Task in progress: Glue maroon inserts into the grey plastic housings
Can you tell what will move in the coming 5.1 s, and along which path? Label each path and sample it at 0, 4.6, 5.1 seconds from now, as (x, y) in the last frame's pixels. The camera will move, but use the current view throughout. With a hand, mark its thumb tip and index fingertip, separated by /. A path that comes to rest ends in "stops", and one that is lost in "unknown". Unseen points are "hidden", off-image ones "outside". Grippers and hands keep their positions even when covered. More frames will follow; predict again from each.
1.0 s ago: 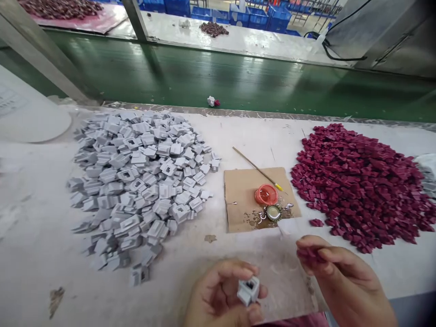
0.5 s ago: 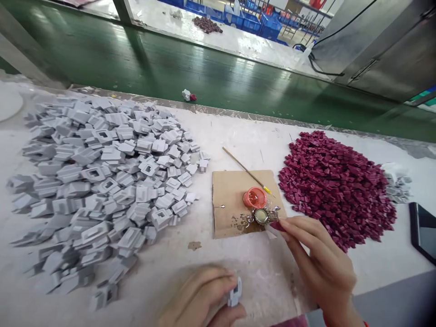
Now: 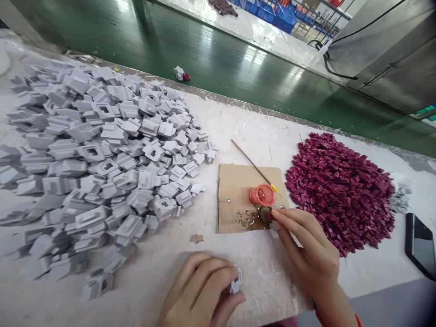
maroon plastic insert: (270, 215) (188, 79) (188, 79)

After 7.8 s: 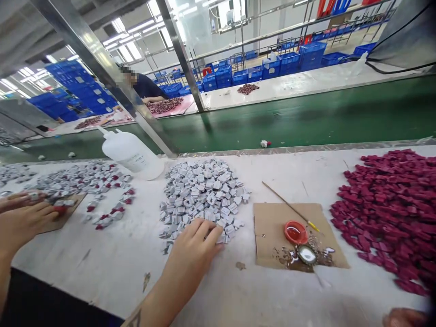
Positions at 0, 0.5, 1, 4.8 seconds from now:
grey plastic housing: hidden hidden (271, 322) (239, 155)
maroon plastic insert: hidden (330, 279) (300, 255) (243, 153)

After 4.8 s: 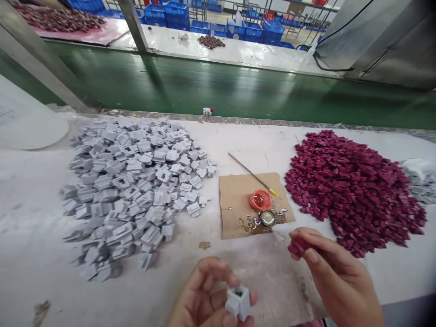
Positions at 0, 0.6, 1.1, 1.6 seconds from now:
maroon plastic insert: (298, 246) (272, 220) (271, 219) (249, 284)
right hand: (306, 250)/(301, 239) (289, 227)/(273, 222) (285, 226)/(271, 221) (263, 300)/(252, 297)

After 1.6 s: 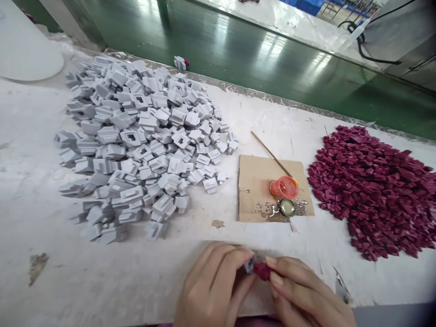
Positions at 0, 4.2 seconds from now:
grey plastic housing: (249, 264) (191, 62)
maroon plastic insert: (263, 270) (197, 60)
right hand: (276, 287)/(270, 284) (306, 247)/(306, 240)

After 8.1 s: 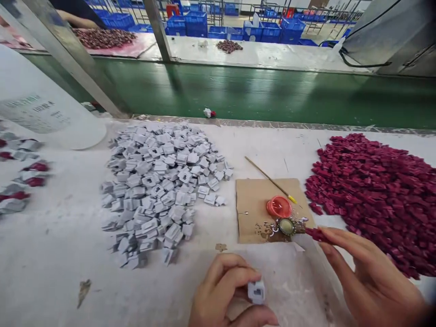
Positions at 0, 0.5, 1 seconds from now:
maroon plastic insert: (316, 234) (289, 227) (290, 228)
right hand: (324, 246)/(320, 232) (309, 237)/(288, 226) (310, 240)/(292, 228)

